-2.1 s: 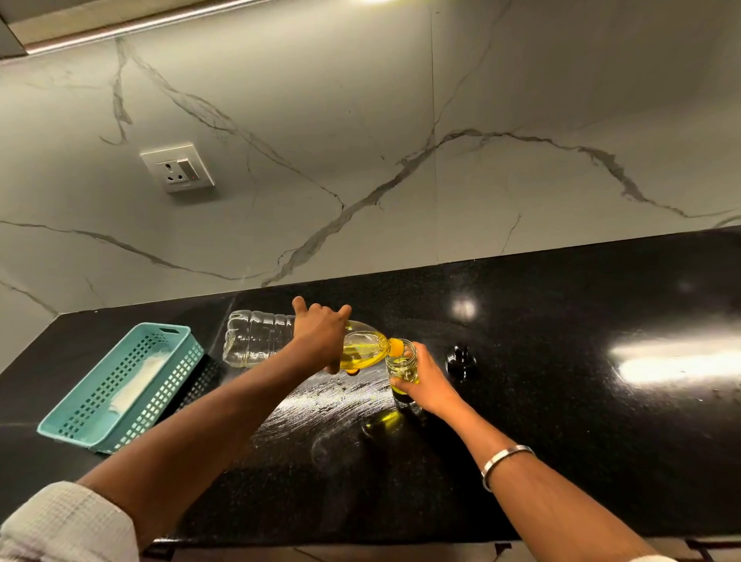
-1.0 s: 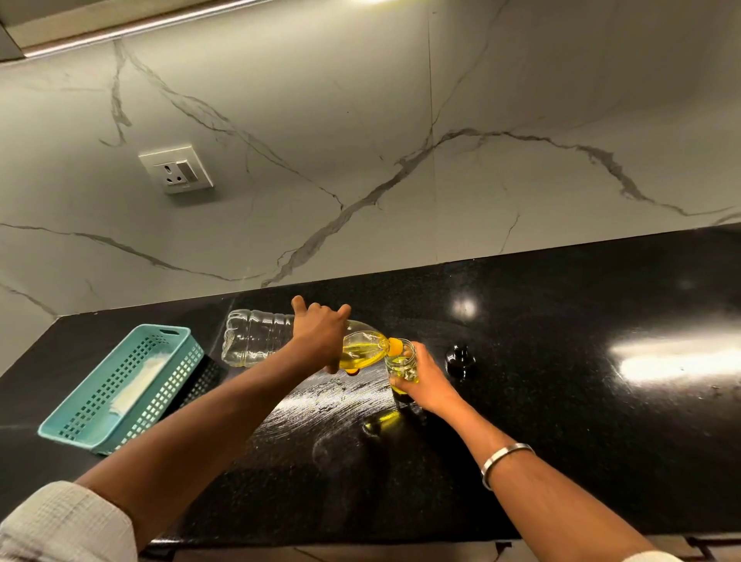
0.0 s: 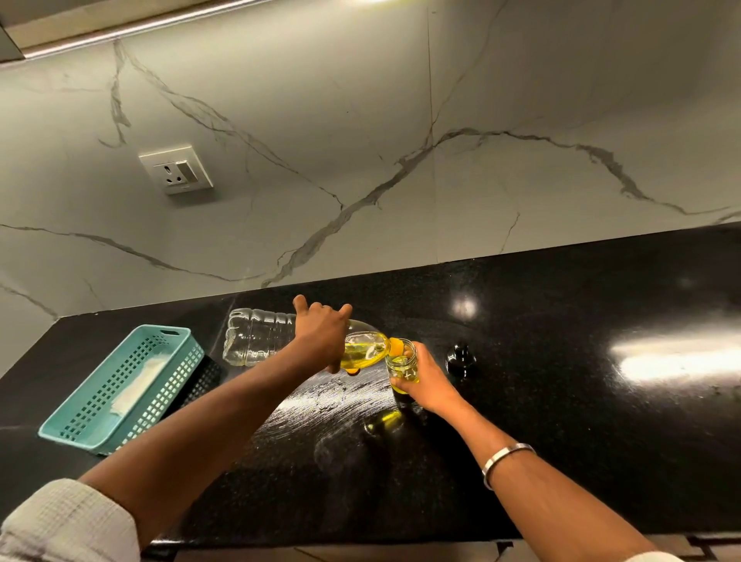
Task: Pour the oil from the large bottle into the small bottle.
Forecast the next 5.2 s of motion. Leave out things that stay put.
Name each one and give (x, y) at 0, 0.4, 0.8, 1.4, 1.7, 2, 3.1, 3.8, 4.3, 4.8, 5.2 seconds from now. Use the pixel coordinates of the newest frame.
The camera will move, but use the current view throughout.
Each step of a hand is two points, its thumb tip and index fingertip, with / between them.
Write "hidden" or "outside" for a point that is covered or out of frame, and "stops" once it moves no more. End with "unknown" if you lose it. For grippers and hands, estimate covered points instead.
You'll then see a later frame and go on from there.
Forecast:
large clear plastic oil bottle: (308, 341) (307, 340) (308, 338) (309, 337) (309, 336) (309, 335) (311, 326) (313, 323) stops
left hand: (339, 362)/(346, 307) (337, 363)/(345, 306) (338, 362)/(347, 305) (341, 360)/(349, 304) (339, 360)/(348, 303) (339, 359)/(348, 303) (341, 334)/(352, 299) (347, 328)/(354, 302) (349, 327)/(354, 301) (350, 323)/(355, 299) (351, 321)/(356, 298)

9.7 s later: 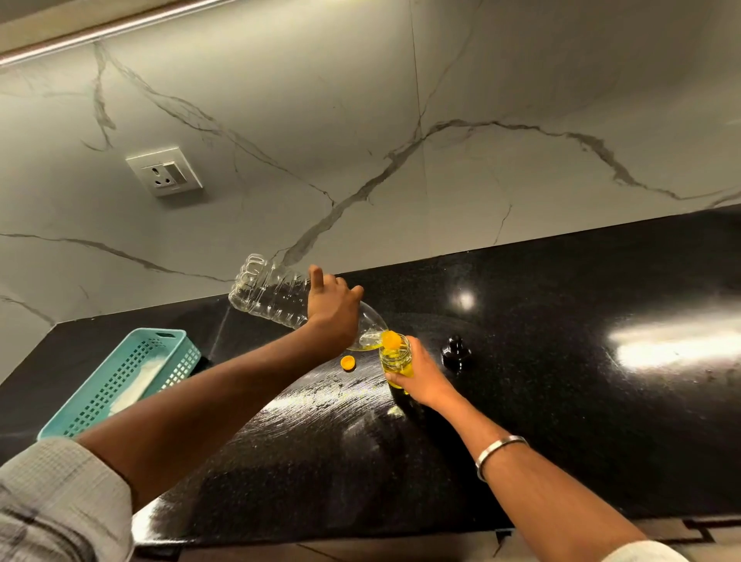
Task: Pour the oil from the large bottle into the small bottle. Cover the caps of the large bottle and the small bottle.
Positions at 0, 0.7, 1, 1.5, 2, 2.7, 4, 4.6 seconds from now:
large clear plastic oil bottle: (310, 308) (310, 308) (310, 309) (311, 310) (307, 348) (288, 362) (274, 371) (273, 380)
yellow bottle cap: (348, 363) (348, 363) (348, 363) (348, 363) (348, 363) (348, 363) (246, 296) (244, 313)
left hand: (352, 313)/(354, 288) (351, 314)/(355, 288) (351, 316)/(354, 288) (352, 314)/(355, 288) (336, 367)/(337, 322) (317, 360)/(290, 338) (301, 365)/(270, 347) (298, 369)/(268, 350)
right hand: (386, 376)/(399, 342) (385, 376)/(399, 342) (385, 376)/(399, 342) (385, 376)/(399, 341) (387, 378)/(400, 341) (365, 320)/(350, 319) (244, 298)/(244, 285) (237, 318)/(241, 307)

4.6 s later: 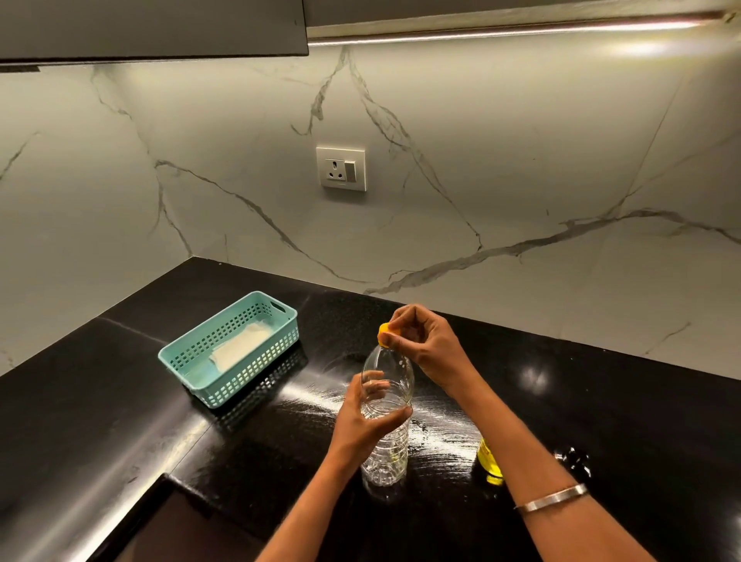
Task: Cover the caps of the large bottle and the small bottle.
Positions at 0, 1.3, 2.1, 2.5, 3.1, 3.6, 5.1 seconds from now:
large clear plastic oil bottle: (386, 411) (388, 376) stops
small glass bottle: (489, 459) (489, 459) (489, 459) (504, 446) (505, 449) (507, 453) (512, 455)
yellow bottle cap: (386, 334) (385, 314) stops
black dispenser cap: (572, 465) hidden (571, 453) (566, 457) (517, 429) (508, 426) (509, 425)
left hand: (414, 412)/(386, 376) (414, 374)/(382, 347) (457, 475)/(421, 456) (532, 484)/(492, 437) (534, 469)/(504, 425) stops
right hand: (382, 339)/(389, 329) (449, 319)/(444, 312) (556, 463)/(559, 429) (556, 474)/(557, 439) (523, 450)/(496, 416) (518, 448)/(491, 413) (499, 438)/(504, 416)

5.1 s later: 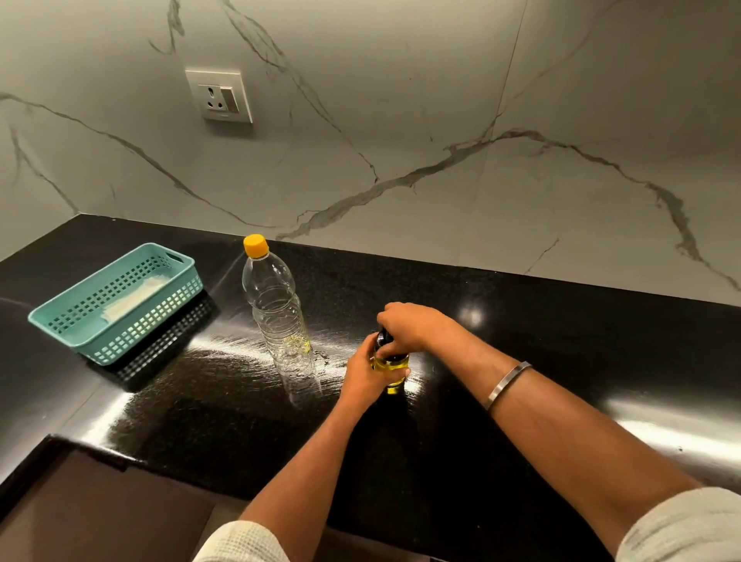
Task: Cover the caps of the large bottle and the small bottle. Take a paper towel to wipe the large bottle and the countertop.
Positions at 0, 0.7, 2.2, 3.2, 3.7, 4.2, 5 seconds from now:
small glass bottle: (391, 364) (391, 363) (369, 368) hidden hidden hidden hidden
white paper towel: (134, 299) (134, 299) (134, 299) (134, 299) (139, 294) (137, 299) (114, 321)
left hand: (409, 373)/(392, 343) (408, 374)/(392, 342) (197, 390)/(198, 374) (59, 317)/(70, 303) (51, 310)/(69, 298) (55, 307)/(69, 297) (95, 339)/(101, 335)
right hand: (380, 352)/(388, 333) (385, 358)/(383, 334) (198, 383)/(193, 377) (103, 311)/(107, 306) (118, 316)/(117, 306) (124, 311)/(124, 306) (117, 321)/(116, 324)

